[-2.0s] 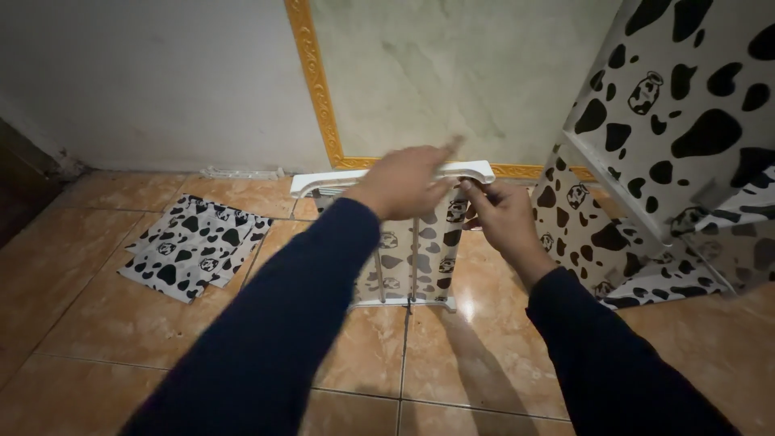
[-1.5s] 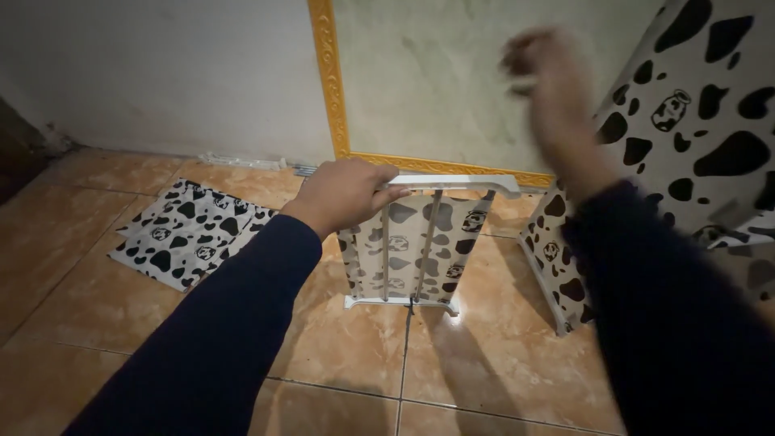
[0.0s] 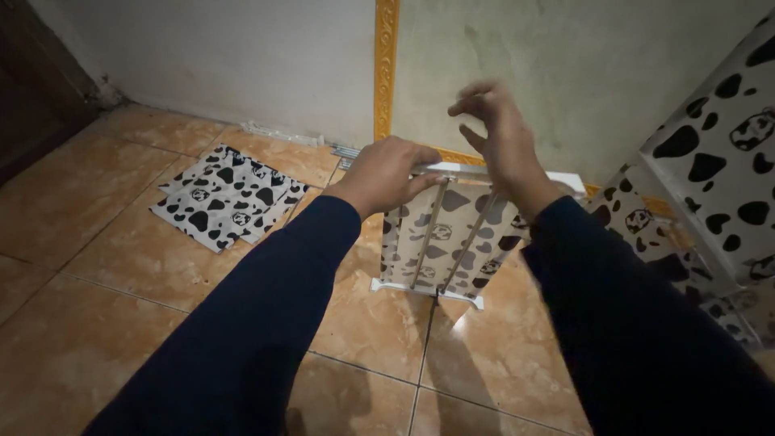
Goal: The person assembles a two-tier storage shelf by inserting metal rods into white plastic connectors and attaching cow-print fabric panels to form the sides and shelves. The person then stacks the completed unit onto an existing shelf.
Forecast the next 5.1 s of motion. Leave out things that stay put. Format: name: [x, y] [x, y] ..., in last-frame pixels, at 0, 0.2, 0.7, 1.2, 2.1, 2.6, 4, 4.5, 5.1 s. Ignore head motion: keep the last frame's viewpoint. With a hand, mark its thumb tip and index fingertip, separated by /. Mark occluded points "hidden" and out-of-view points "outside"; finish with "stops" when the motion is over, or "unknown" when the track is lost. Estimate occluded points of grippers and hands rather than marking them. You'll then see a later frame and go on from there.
cow-print shelf panel with metal rods and white end connectors: [446, 239] [446, 241] [449, 233] [448, 240] [452, 235] [450, 238] [458, 229] [462, 232] [455, 209]
left hand: [442, 183]/[436, 166] [417, 154]/[414, 157] [408, 148]/[406, 163] [409, 154]/[411, 154] [430, 162]/[420, 176] [418, 145]/[415, 145] [399, 134]/[402, 159] [404, 140]/[403, 166] [385, 147]/[396, 162]
right hand: [501, 83]/[473, 93] [491, 99]/[469, 103] [438, 80]/[414, 82] [544, 55]/[508, 53] [559, 91]/[528, 87] [575, 89]/[552, 91] [568, 149]/[539, 165] [546, 96]/[537, 97] [508, 206]/[508, 189]

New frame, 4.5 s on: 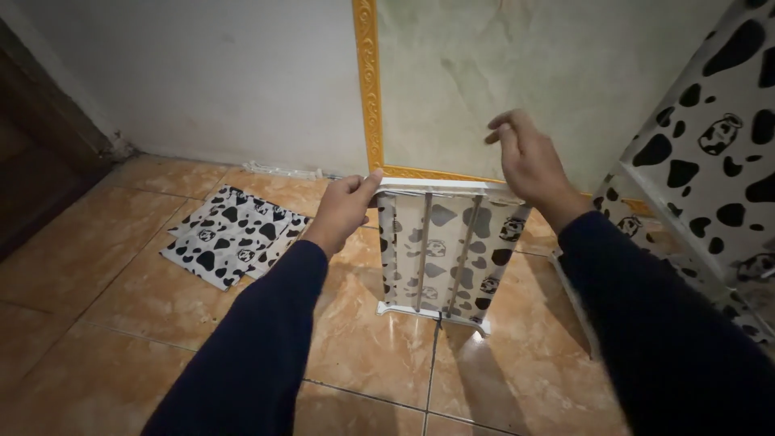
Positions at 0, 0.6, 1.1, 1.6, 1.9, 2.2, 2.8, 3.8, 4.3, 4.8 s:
cow-print shelf panel with metal rods and white end connectors: [443, 257] [434, 235] [430, 260] [410, 301] [407, 291] [403, 280] [404, 280] [368, 99] outside outside
left hand: [378, 174]/[381, 197] [362, 181]/[375, 194] [379, 282]/[344, 276] [337, 292]/[326, 274] [334, 263]/[331, 248] [334, 251]/[333, 238] [337, 251]/[334, 243] [191, 97]/[209, 104] outside outside
right hand: [506, 123]/[499, 123] [483, 228]/[481, 211] [422, 325]/[418, 310] [464, 274]/[477, 254] [460, 262]/[469, 244] [457, 258]/[471, 240] [463, 261]/[474, 241] [484, 78]/[480, 83] outside outside

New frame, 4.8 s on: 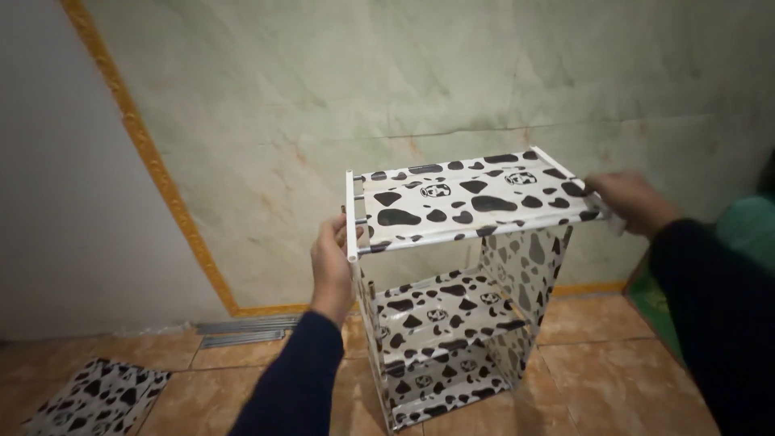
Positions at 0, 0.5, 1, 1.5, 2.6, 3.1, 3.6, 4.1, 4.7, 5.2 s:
left hand: [333, 222]/[347, 217] [347, 237]/[345, 218] [345, 230]/[354, 221] [353, 239]/[352, 218] [351, 235]/[345, 221] [369, 258]/[360, 226] [362, 261]/[358, 226] [366, 260]/[357, 227] [365, 257]/[353, 230] [365, 253]/[352, 226]
right hand: [583, 183]/[580, 196] [555, 215]/[543, 207] [569, 208]/[562, 203] [563, 208]/[556, 204] [575, 231]/[566, 213] [566, 237]/[568, 211] [567, 238]/[570, 209] [567, 236]/[571, 207] [567, 240]/[575, 209] [570, 236]/[568, 226]

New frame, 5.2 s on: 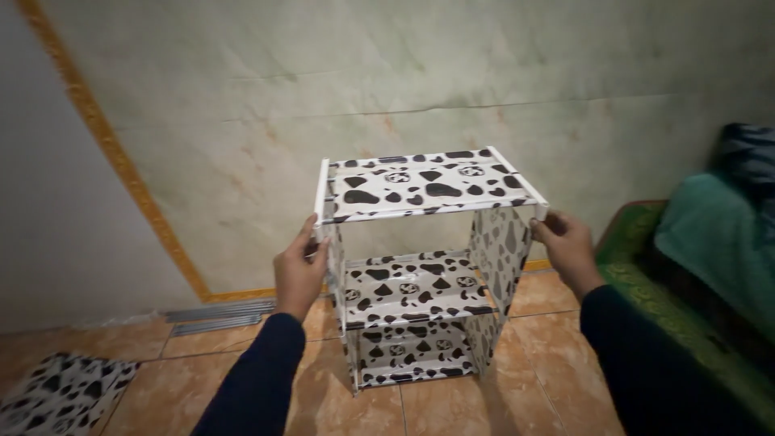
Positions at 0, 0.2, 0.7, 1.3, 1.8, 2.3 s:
right hand: [535, 223]/[535, 212] [538, 225]/[530, 222] [538, 215]/[520, 226] [530, 202]/[517, 220] stops

